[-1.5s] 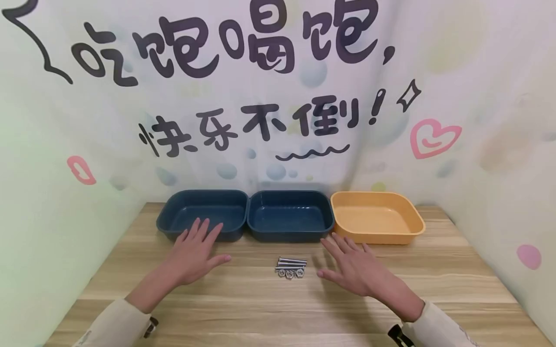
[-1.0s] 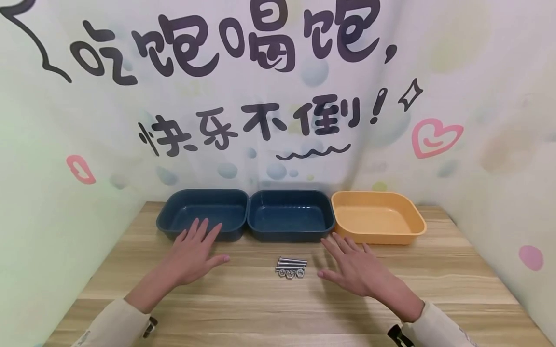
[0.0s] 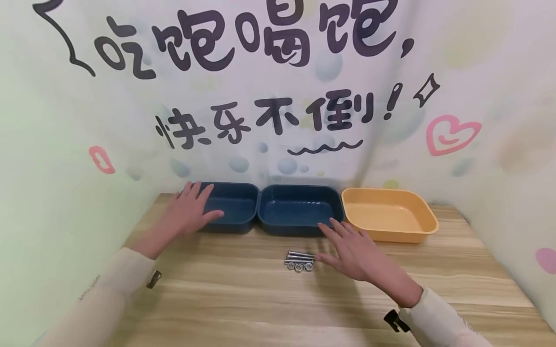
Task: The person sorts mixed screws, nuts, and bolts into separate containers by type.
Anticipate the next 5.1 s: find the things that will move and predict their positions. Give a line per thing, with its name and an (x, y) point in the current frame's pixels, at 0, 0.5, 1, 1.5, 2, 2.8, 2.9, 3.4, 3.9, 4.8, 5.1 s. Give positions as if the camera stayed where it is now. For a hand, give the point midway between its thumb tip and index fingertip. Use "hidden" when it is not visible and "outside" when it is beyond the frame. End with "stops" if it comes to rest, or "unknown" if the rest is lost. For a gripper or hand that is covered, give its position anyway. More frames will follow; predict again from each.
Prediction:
silver bolt: (301, 254) (301, 254) (301, 254) (301, 254) (301, 254) (301, 254) (301, 254) (301, 249) (299, 246) (257, 215) (248, 208)
left hand: (216, 198) (204, 184) (192, 180) (181, 191) (176, 191) (179, 197) stops
right hand: (316, 240) (305, 233) (304, 234) (310, 237) (311, 244) (308, 255) (307, 256) (307, 256) (305, 252) (263, 218) (253, 210)

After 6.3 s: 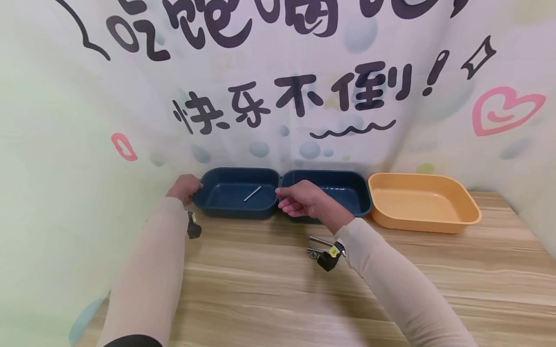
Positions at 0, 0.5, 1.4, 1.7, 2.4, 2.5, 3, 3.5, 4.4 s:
silver bolt: (322, 241) (322, 241) (322, 241) (322, 241) (321, 240) (321, 240) (321, 242) (320, 241) (291, 221)
right hand: (275, 194) (291, 201) (319, 224) (326, 230) (328, 242) (328, 243) (327, 242) (327, 241) (300, 224)

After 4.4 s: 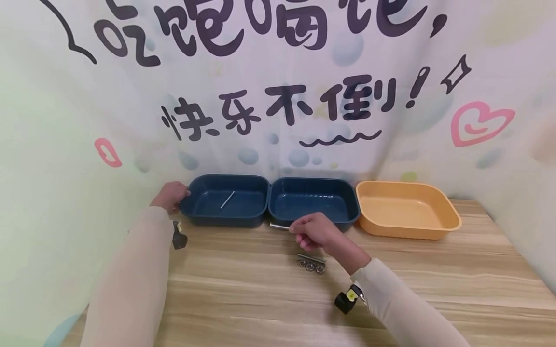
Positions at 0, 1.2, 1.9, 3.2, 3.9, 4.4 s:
silver bolt: (282, 227) (254, 197) (235, 202) stops
right hand: (290, 230) (263, 200) (258, 194) (284, 211) (295, 235) (298, 251)

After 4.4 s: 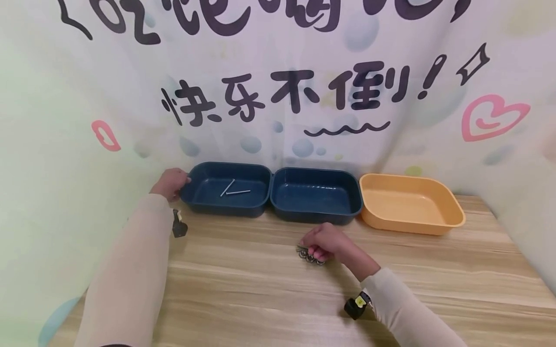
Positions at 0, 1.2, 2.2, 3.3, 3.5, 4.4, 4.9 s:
silver bolt: (309, 252) (308, 252) (302, 238) (267, 180) (263, 174) (233, 203) hidden
right hand: (300, 244) (302, 250) (298, 239) (267, 187) (261, 180) (265, 175) (269, 178)

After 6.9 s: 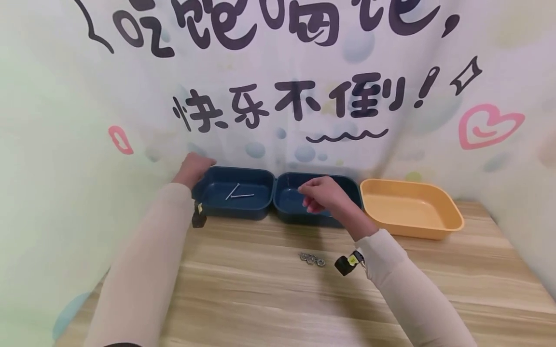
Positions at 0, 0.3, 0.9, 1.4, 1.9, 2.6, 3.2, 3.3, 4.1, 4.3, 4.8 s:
silver hex nut: (303, 257) (303, 257) (303, 257) (304, 256) (305, 254) (304, 254) (305, 254) (305, 255) (307, 240) (307, 228) (310, 202)
left hand: (210, 166) (231, 166) (259, 179) (270, 185) (276, 187) stops
right hand: (297, 192) (302, 202) (298, 234) (301, 253) (304, 258) (304, 258) (304, 259) (304, 259) (307, 245) (306, 230) (307, 205)

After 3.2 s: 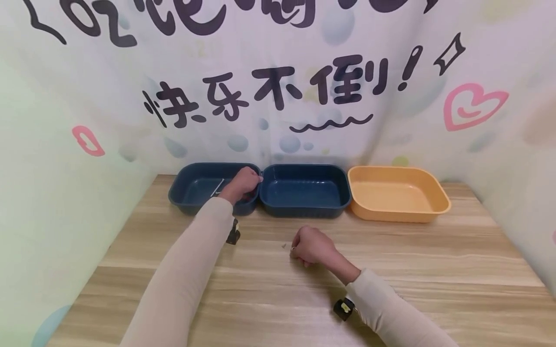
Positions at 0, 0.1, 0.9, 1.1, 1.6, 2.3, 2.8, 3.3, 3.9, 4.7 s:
silver hex nut: (294, 250) (294, 250) (295, 236) (294, 223) (295, 196) hidden hidden hidden hidden hidden
right hand: (293, 254) (293, 254) (295, 239) (294, 225) (293, 199) (298, 186) (297, 190) (298, 199) (295, 221) (297, 249)

